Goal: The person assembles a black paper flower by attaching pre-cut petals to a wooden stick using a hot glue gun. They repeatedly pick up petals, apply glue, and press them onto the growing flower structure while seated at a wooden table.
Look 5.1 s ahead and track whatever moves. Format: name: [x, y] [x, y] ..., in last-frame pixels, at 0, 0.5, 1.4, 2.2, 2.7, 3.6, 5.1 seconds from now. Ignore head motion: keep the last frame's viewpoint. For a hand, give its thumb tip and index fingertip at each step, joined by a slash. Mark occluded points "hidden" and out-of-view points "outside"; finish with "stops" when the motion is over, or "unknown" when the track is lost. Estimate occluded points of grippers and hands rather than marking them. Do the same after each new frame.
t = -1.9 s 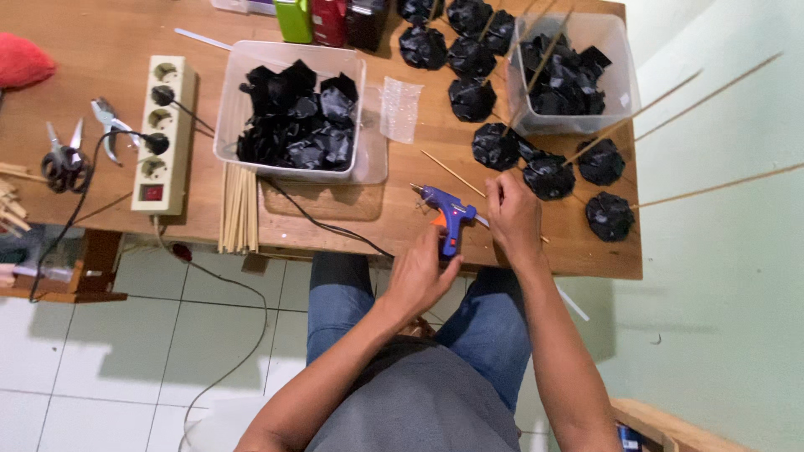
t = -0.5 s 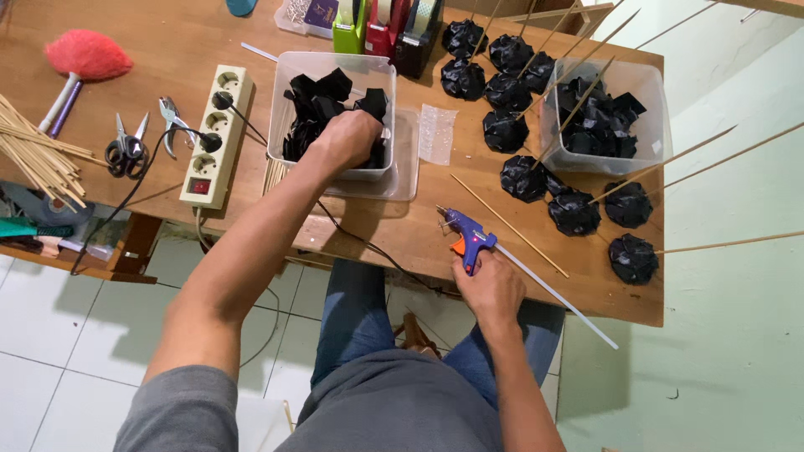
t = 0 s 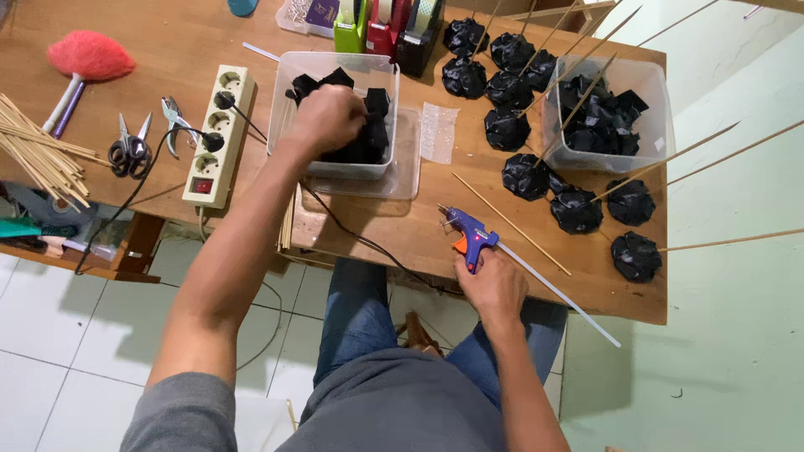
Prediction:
blue hot glue gun: [474, 232] [479, 231] [515, 213] [513, 223] [500, 244] [477, 248] [490, 242]
black paper petal: hidden [360, 110] [468, 228] [463, 221] [453, 214] [459, 223] [449, 212]
left hand: [360, 120]/[363, 121] [351, 110]/[362, 105] [452, 231]/[460, 224] [450, 217]/[453, 208] [442, 202]/[441, 201] [449, 212]/[450, 209] [440, 199]/[442, 195]
right hand: [458, 260]/[475, 276] [477, 258]/[491, 255] [485, 231]/[494, 222] [493, 230]/[492, 227] [486, 251]/[481, 269] [469, 253]/[480, 268] [479, 248]/[489, 258]

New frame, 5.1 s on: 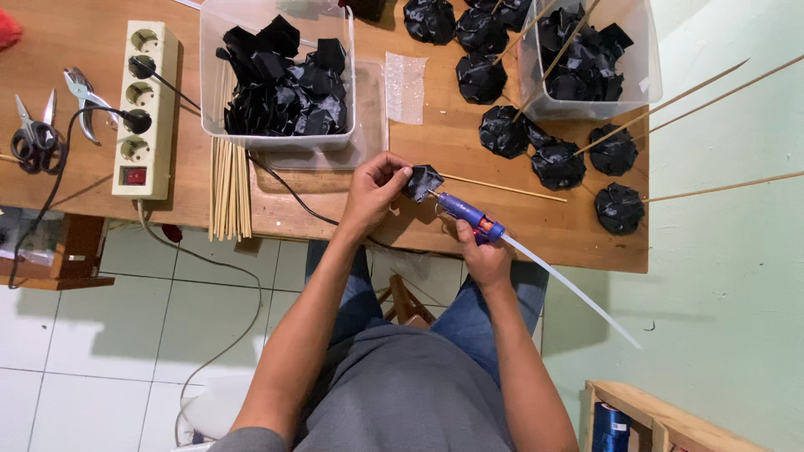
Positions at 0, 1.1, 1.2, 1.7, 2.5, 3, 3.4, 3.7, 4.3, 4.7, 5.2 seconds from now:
blue hot glue gun: [470, 216] [478, 207] [482, 204] [461, 216] stops
black paper petal: [422, 182] [428, 195] [428, 196] [373, 193] [396, 215] [390, 212] [406, 213] [416, 215] [420, 211] [423, 214] [440, 216]
thin wooden stick: [499, 187] [499, 187] [499, 187] [499, 187] [497, 145] [477, 206] [475, 242] [475, 258] [501, 258] [503, 259] [500, 266]
left hand: [411, 168]/[413, 164] [423, 185]/[425, 180] [420, 184]/[422, 179] [353, 179]/[354, 178] [380, 205]/[380, 200] [374, 203]/[374, 197] [388, 205]/[387, 201] [398, 206]/[398, 202] [402, 203]/[402, 203] [407, 207]/[407, 205] [412, 204]/[423, 203]
right hand: [457, 219]/[470, 229] [465, 211]/[463, 233] [470, 209]/[466, 237] [468, 220]/[475, 223] [530, 211]/[522, 210] [531, 294]/[503, 249] [506, 264]/[494, 253] [457, 248]/[441, 241] [447, 247]/[437, 245] [449, 249]/[441, 247] [468, 252]/[461, 250]

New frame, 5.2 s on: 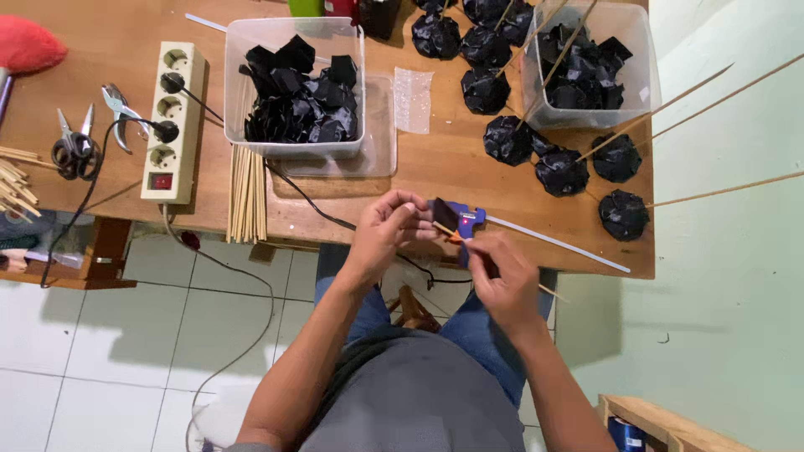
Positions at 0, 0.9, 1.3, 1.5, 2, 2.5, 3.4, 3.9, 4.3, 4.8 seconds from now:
black paper petal: [442, 215] [463, 227] [460, 226] [464, 225] [499, 236] [491, 248] [487, 263] [479, 264] [477, 266] [472, 263]
thin wooden stick: [500, 261] [466, 255] [459, 250] [458, 251] hidden hidden hidden hidden hidden hidden
left hand: [416, 204]/[426, 204] [453, 238]/[452, 233] [447, 232]/[449, 234] [453, 233]/[454, 233] [484, 261]/[472, 251] [467, 254]/[467, 256] [472, 251]/[474, 251] [462, 261]/[484, 261] [480, 265]/[489, 262] [470, 268]/[481, 268]
right hand: [470, 249]/[462, 247] [464, 257]/[466, 251] [460, 255]/[460, 249] [457, 254]/[454, 249] [473, 246]/[478, 244] [468, 258]/[470, 255] [464, 274]/[462, 268] [465, 273]/[459, 265] [463, 272]/[456, 272] [460, 277]/[454, 280]

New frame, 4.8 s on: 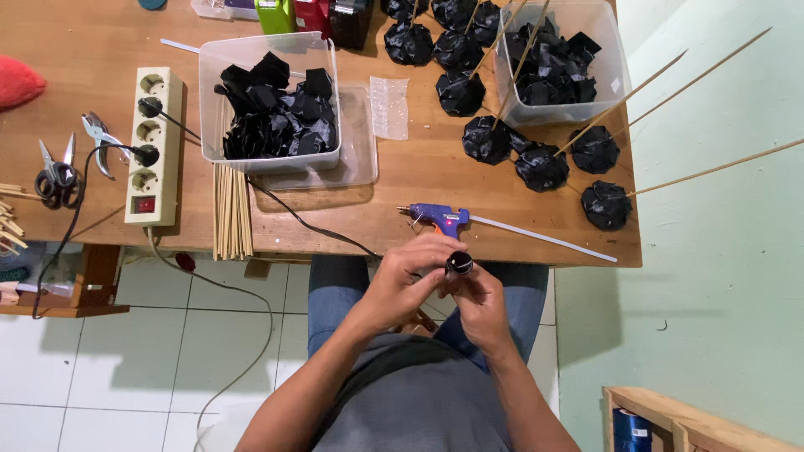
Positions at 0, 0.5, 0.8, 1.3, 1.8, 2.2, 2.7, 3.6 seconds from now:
black paper petal: [459, 264] [456, 257] [451, 252] [450, 249] [441, 253] [447, 263] [448, 266] [433, 255]
left hand: [453, 268]/[465, 268] [459, 273]/[469, 268] [452, 265]/[451, 284] [444, 260]/[454, 274] [445, 265]/[456, 274] [445, 265]/[462, 282] [450, 268]/[441, 299] [436, 261]/[439, 286]
right hand: [450, 278]/[444, 282] [450, 280]/[441, 284] [446, 279]/[440, 278] [448, 277]/[437, 279] [440, 282]/[429, 279] [441, 290]/[436, 289] [440, 293]/[441, 303] [434, 271]/[437, 283]

